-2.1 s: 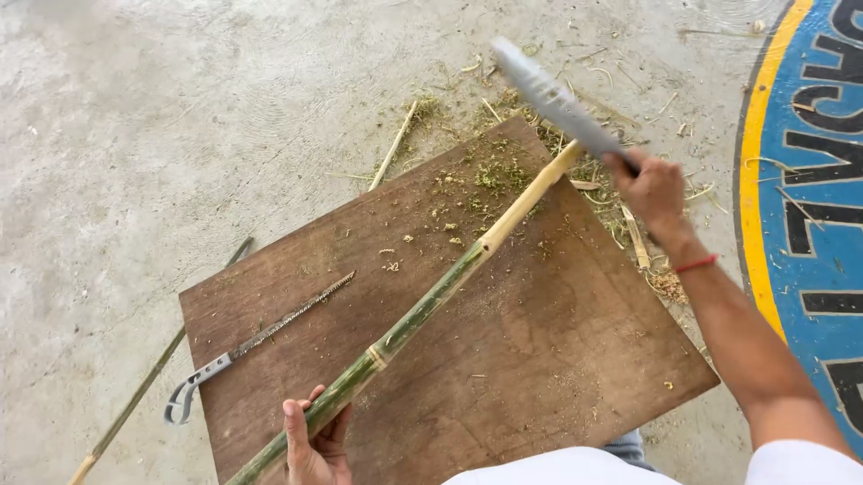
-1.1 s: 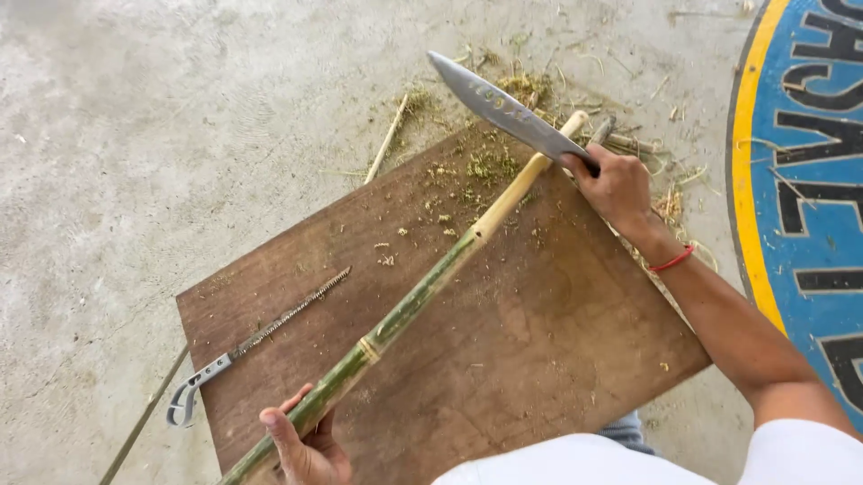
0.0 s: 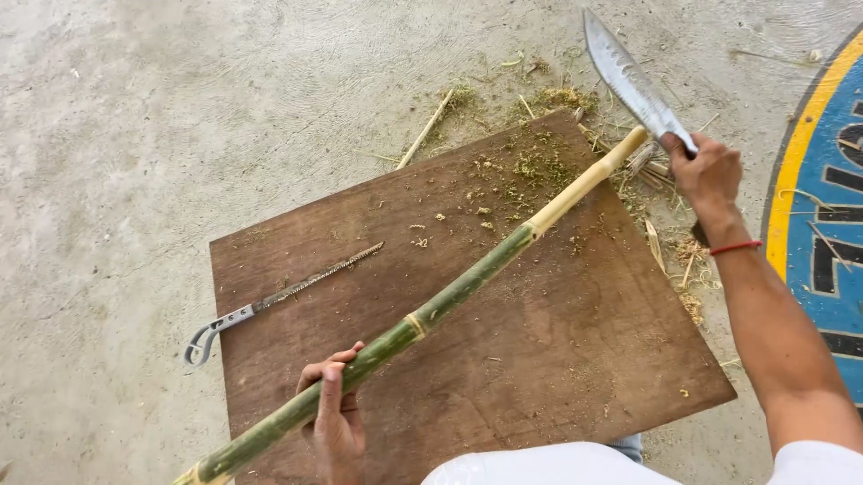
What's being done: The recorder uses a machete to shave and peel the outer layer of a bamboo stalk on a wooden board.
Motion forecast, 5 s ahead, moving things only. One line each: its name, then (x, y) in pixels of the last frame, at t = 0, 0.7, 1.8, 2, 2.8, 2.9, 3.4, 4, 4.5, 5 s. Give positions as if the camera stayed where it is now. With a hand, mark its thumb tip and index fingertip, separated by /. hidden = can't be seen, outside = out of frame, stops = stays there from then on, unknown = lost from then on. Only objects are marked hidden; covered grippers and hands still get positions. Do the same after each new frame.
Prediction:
machete with perforated blade: (647, 108) (637, 112) (653, 125) (635, 130) (627, 131) (641, 125) (654, 118) (620, 138) (650, 121) (658, 114)
thick partly peeled green bamboo stalk: (434, 309) (465, 295) (436, 315) (439, 315) (453, 312) (457, 311) (463, 309) (461, 316) (457, 312) (453, 311)
left hand: (332, 372)/(337, 374) (379, 392)/(374, 388) (319, 405)/(312, 410) (309, 419)/(319, 427) (341, 418)/(343, 431) (353, 429)/(346, 436) (359, 426)/(359, 436) (361, 419)/(369, 429) (350, 409)/(358, 420) (333, 406)/(345, 424)
right hand: (662, 137)/(678, 147) (661, 149)/(677, 167) (673, 156)/(690, 176) (665, 164)/(683, 183) (652, 162)/(666, 174) (659, 154)/(673, 168) (667, 148)/(680, 164) (653, 169)/(666, 177) (673, 156)/(687, 174) (674, 145)/(686, 167)

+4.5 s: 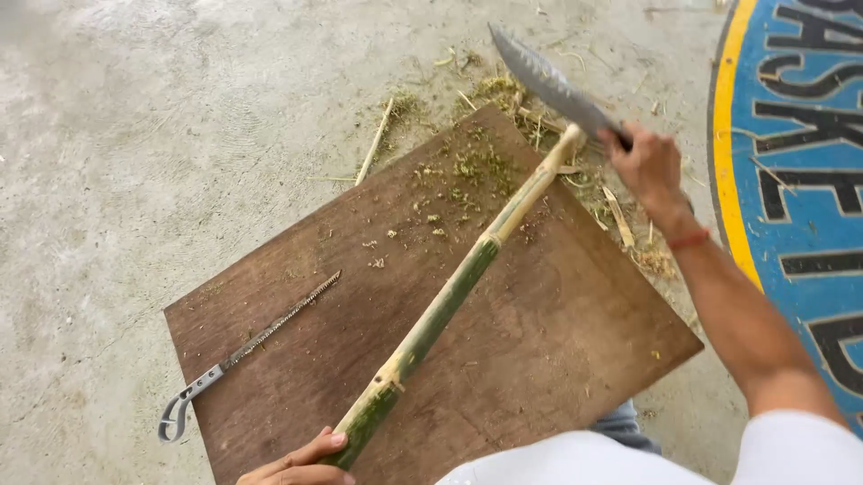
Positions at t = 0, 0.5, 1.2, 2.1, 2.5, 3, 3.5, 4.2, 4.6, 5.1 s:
machete with perforated blade: (574, 108) (580, 101) (530, 145) (578, 118) (578, 108) (575, 110) (582, 117) (514, 187) (528, 157) (559, 144)
thick partly peeled green bamboo stalk: (421, 338) (420, 337) (416, 329) (415, 330) (412, 327) (403, 320) (400, 316) (406, 326) (407, 334) (406, 341)
left hand: (326, 467)/(338, 475) (311, 465)/(328, 480) (328, 465)/(324, 475) (328, 448)/(320, 460) (322, 450)/(314, 458) (293, 439)/(290, 436) (277, 413)/(281, 414) (307, 447)/(301, 449) (301, 465)/(299, 471) (277, 475)/outside
right hand: (602, 138)/(620, 152) (601, 127)/(618, 145) (572, 173)/(592, 180) (604, 148)/(624, 163) (600, 143)/(615, 156) (606, 134)/(616, 148) (615, 143)/(630, 159) (557, 208)/(580, 212) (582, 183)/(597, 195) (599, 164)/(618, 176)

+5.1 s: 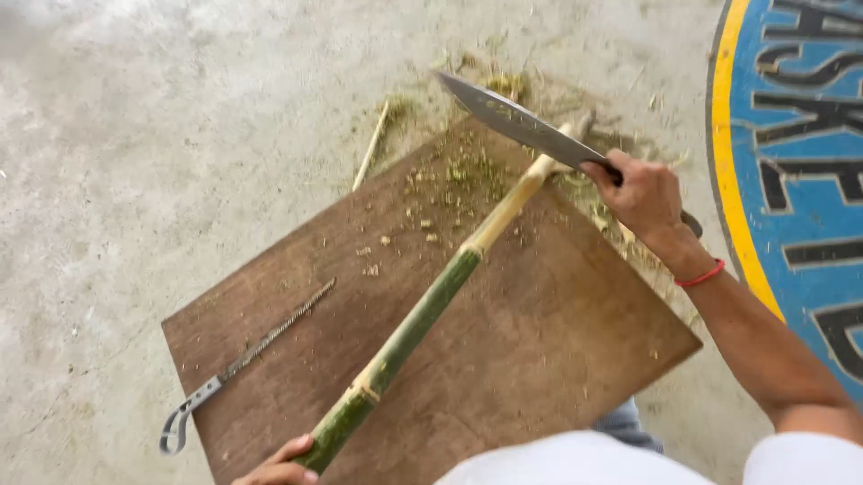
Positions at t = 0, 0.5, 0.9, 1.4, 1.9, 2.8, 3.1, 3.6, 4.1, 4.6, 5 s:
machete with perforated blade: (546, 140) (530, 137) (565, 117) (571, 101) (595, 108) (569, 109) (540, 127) (547, 126) (585, 108) (554, 133) (516, 178)
thick partly peeled green bamboo stalk: (402, 344) (401, 346) (399, 329) (396, 316) (395, 326) (399, 342) (400, 336) (382, 324) (375, 323) (394, 347) (415, 329)
left hand: (277, 483)/outside (288, 474)/(300, 480) (294, 455)/(290, 459) (283, 420)/(282, 419) (278, 434)/(277, 431) outside/(287, 484) (299, 475)/(289, 479) (252, 426)/(258, 426) (211, 428)/(244, 421) outside/(263, 484) outside/(335, 483)
right hand: (587, 159)/(607, 171) (570, 156)/(593, 170) (594, 138)/(608, 150) (591, 132)/(602, 137) (613, 136)/(628, 155) (588, 149)/(611, 162) (580, 161)/(602, 169) (583, 156)/(602, 170) (611, 137)/(626, 146) (590, 157)/(605, 161) (558, 201)/(577, 206)

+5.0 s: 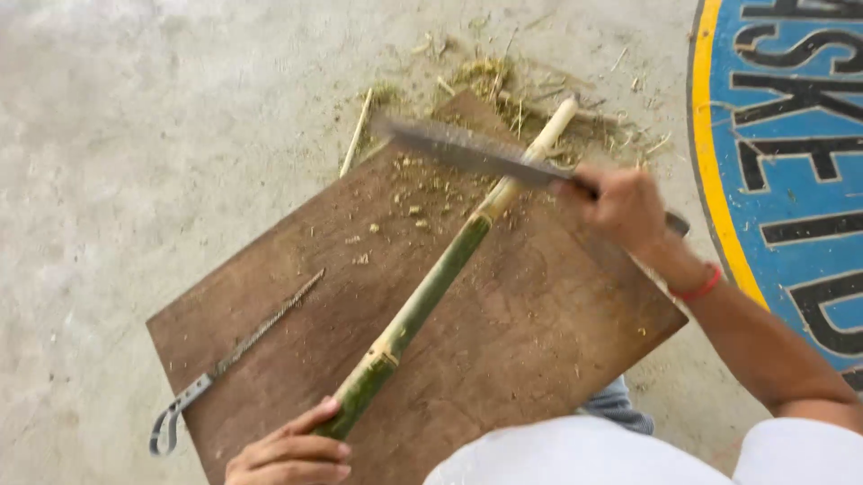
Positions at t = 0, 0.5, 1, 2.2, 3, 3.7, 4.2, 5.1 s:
machete with perforated blade: (512, 164) (552, 121) (535, 119) (501, 174) (573, 94) (504, 169) (509, 163) (544, 108)
thick partly peeled green bamboo stalk: (411, 317) (440, 305) (442, 304) (442, 314) (444, 304) (435, 308) (438, 313) (435, 304)
left hand: (323, 476)/(333, 471) (379, 449)/(383, 453) (396, 432)/(407, 427) (404, 448)/(402, 440) (405, 431)/(403, 425) (398, 436)/(396, 430) (399, 439)/(402, 432) (380, 401)/(375, 399)
right hand: (555, 187)/(574, 192) (596, 150)/(611, 161) (572, 143)/(588, 144) (542, 191)/(565, 191) (599, 118)/(622, 131) (547, 188)/(568, 191) (555, 189)/(582, 199) (577, 133)/(594, 144)

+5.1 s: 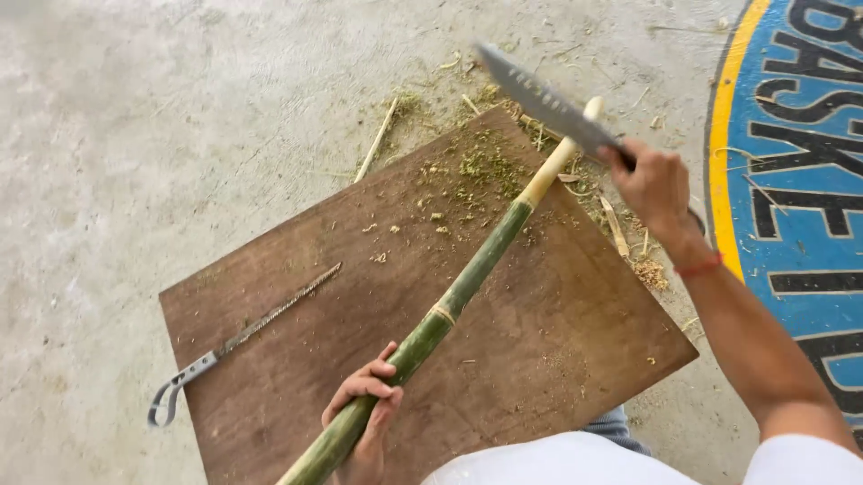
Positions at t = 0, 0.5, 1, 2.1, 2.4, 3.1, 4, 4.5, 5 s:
machete with perforated blade: (569, 121) (601, 113) (522, 175) (534, 177) (588, 116) (541, 163) (560, 132) (571, 135) (576, 137)
thick partly peeled green bamboo stalk: (452, 302) (441, 292) (449, 294) (463, 294) (471, 284) (471, 290) (465, 292) (456, 292) (459, 306)
left hand: (392, 394)/(386, 392) (364, 383)/(340, 355) (360, 382)/(360, 382) (369, 430)/(389, 436) (419, 425)/(411, 428) (419, 413)/(412, 426) (415, 407)/(403, 423) (398, 396)/(381, 407) (373, 445)/(378, 464)
right hand: (600, 148)/(615, 160) (625, 134)/(644, 149) (562, 198)/(583, 199) (579, 208)/(595, 217) (609, 139)/(627, 156) (580, 190)/(599, 201) (592, 160)/(609, 175) (604, 170)/(619, 179) (608, 162)/(629, 175)

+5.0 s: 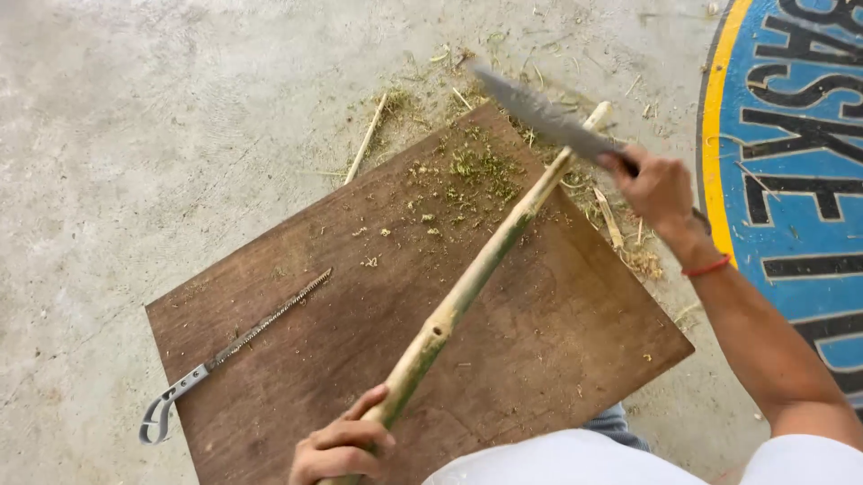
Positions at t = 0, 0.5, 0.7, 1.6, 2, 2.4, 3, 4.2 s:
machete with perforated blade: (566, 131) (567, 115) (545, 152) (595, 119) (607, 114) (565, 127) (607, 102) (600, 95)
thick partly peeled green bamboo stalk: (452, 307) (449, 295) (441, 314) (427, 315) stops
left hand: (368, 453)/(373, 472) (334, 461)/(353, 463) (334, 474)/outside (315, 469)/outside (310, 463)/outside (308, 451)/(315, 473) (297, 472)/outside (316, 461)/outside
right hand: (599, 156)/(620, 168) (592, 155)/(609, 167) (582, 180)/(599, 185) (620, 153)/(634, 164) (630, 143)/(645, 158) (601, 159)/(616, 172) (624, 132)/(636, 152) (619, 121)/(633, 139)

